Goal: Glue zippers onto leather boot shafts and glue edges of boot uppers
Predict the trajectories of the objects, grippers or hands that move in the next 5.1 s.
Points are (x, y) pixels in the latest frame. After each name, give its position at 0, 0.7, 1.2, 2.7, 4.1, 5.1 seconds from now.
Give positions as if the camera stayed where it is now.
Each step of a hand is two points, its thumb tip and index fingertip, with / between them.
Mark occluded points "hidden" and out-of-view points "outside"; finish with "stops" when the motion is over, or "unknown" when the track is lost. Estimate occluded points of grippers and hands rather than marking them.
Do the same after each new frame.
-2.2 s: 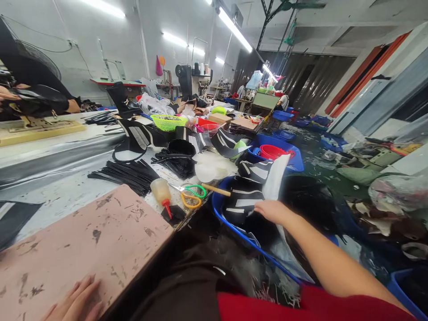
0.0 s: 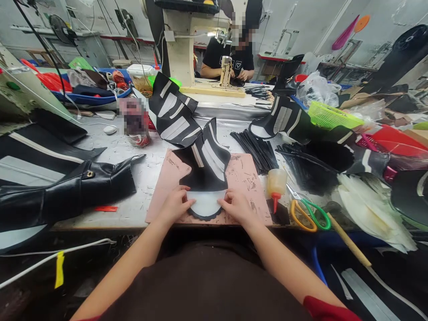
glue squeeze bottle with red nozzle: (276, 184) (276, 184) (276, 184) (311, 186) (368, 209) (260, 164)
black leather boot upper: (205, 167) (204, 166) (201, 174) (183, 179) (183, 179) (177, 184)
white half-moon toe stiffener: (205, 202) (204, 208) (195, 212) (139, 186) stops
small black scrap: (280, 213) (280, 213) hidden (277, 203) (276, 206) hidden
left hand: (194, 199)/(185, 205) (201, 211)/(208, 200) (188, 210)/(190, 210) (273, 201)/(278, 192) (271, 203)/(275, 202) (218, 211)/(224, 184)
right hand: (220, 199)/(227, 206) (207, 210)/(205, 194) (250, 177)/(248, 171) (313, 183)/(311, 185) (380, 209)/(358, 202) (253, 167)/(264, 161)

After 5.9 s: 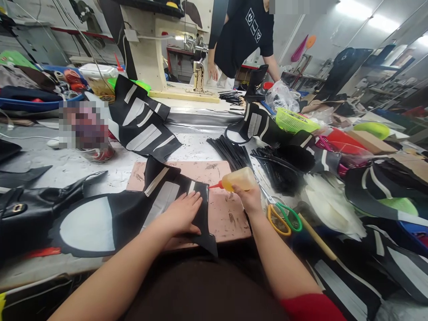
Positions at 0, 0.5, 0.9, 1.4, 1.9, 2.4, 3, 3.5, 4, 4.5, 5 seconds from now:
glue squeeze bottle with red nozzle: (237, 181) (238, 189) (240, 194) (240, 205) (242, 212) (244, 211) (242, 209) (299, 215) (308, 221) (259, 190) (219, 165)
black leather boot upper: (144, 211) (145, 211) (146, 210) (147, 210) (149, 209) (149, 208) (148, 208) (150, 209) (163, 212) (157, 204) (150, 206)
white half-moon toe stiffener: (88, 226) (89, 226) (90, 226) (90, 226) (92, 225) (92, 226) (92, 225) (94, 225) (144, 190) (178, 167) (174, 169)
right hand: (233, 185)/(239, 179) (233, 195)/(240, 185) (234, 201)/(240, 190) (233, 210)/(236, 199) (237, 219)/(238, 208) (242, 221)/(242, 204) (238, 220)/(240, 201) (308, 220)/(288, 206) (320, 225)/(300, 207) (262, 194)/(257, 183) (213, 170)/(222, 161)

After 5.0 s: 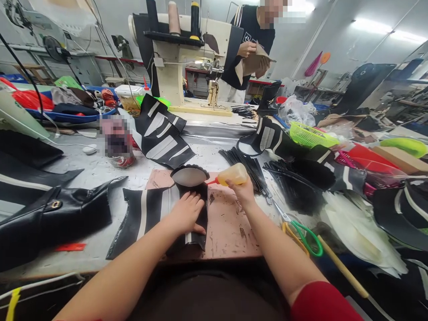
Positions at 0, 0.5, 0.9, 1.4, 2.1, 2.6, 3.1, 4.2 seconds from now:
glue squeeze bottle with red nozzle: (232, 176) (234, 182) (236, 191) (240, 204) (244, 219) (244, 226) (248, 217) (258, 204)
black leather boot upper: (166, 210) (167, 211) (167, 210) (167, 209) (169, 207) (169, 208) (169, 206) (185, 189)
white half-moon toe stiffener: (189, 177) (190, 177) (190, 176) (191, 177) (192, 175) (192, 175) (191, 176) (154, 147)
left hand: (203, 235)/(201, 205) (204, 236)/(201, 205) (204, 235)/(201, 204) (201, 234)/(201, 206) (201, 247)/(203, 207) (203, 246)/(204, 207) (206, 233)/(201, 208) (181, 161)/(186, 156)
right hand: (226, 180)/(235, 172) (226, 187)/(235, 177) (229, 195)/(234, 187) (235, 210)/(237, 202) (238, 228)/(241, 217) (239, 237)/(243, 226) (234, 226)/(252, 206) (270, 209)/(271, 193)

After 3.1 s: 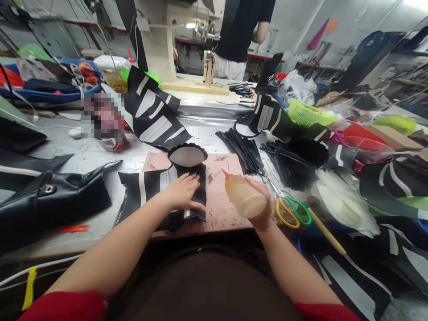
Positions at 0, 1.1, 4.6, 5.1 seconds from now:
glue squeeze bottle with red nozzle: (243, 195) (261, 184) (270, 182) (270, 182)
black leather boot upper: (166, 187) (178, 169) hidden hidden
black leather boot upper: (344, 279) (344, 279) hidden (349, 268)
white half-moon toe stiffener: (187, 157) (145, 125) hidden hidden
left hand: (204, 209)/(198, 188) (176, 140)/(180, 136) unknown
right hand: (231, 201)/(248, 182) (265, 186)/(266, 170) unknown

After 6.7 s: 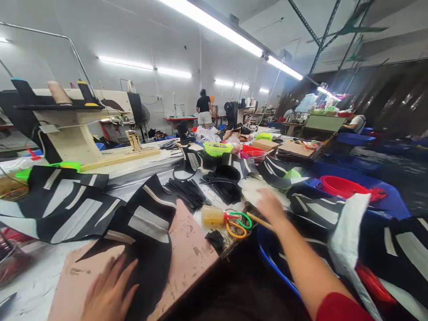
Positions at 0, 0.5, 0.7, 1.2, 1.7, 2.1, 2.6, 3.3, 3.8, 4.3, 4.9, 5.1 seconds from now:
glue squeeze bottle with red nozzle: (214, 217) (214, 217) (214, 217) (214, 217) (214, 217) (214, 217) (214, 217) (219, 221) (217, 213) (225, 207) (206, 213) (206, 211)
black leather boot upper: (140, 241) (139, 241) (139, 241) (138, 241) (147, 243) (146, 243) (146, 244) (140, 264) (110, 303) (126, 278) (123, 275) (123, 274)
white half-moon toe stiffener: (257, 192) (255, 191) (257, 192) (149, 277) (152, 298) (150, 298) (152, 300) outside outside (60, 311) stops
right hand: (260, 200)/(253, 192) (261, 188)/(263, 187) (259, 184)/(261, 183) (168, 255)/(170, 256) (169, 286)/(174, 288) (167, 288)/(176, 291) (167, 288)/(176, 289) (189, 243)/(185, 224) (215, 220)/(217, 211) (220, 205)/(217, 204) (198, 217)/(203, 211) (198, 217)/(203, 211)

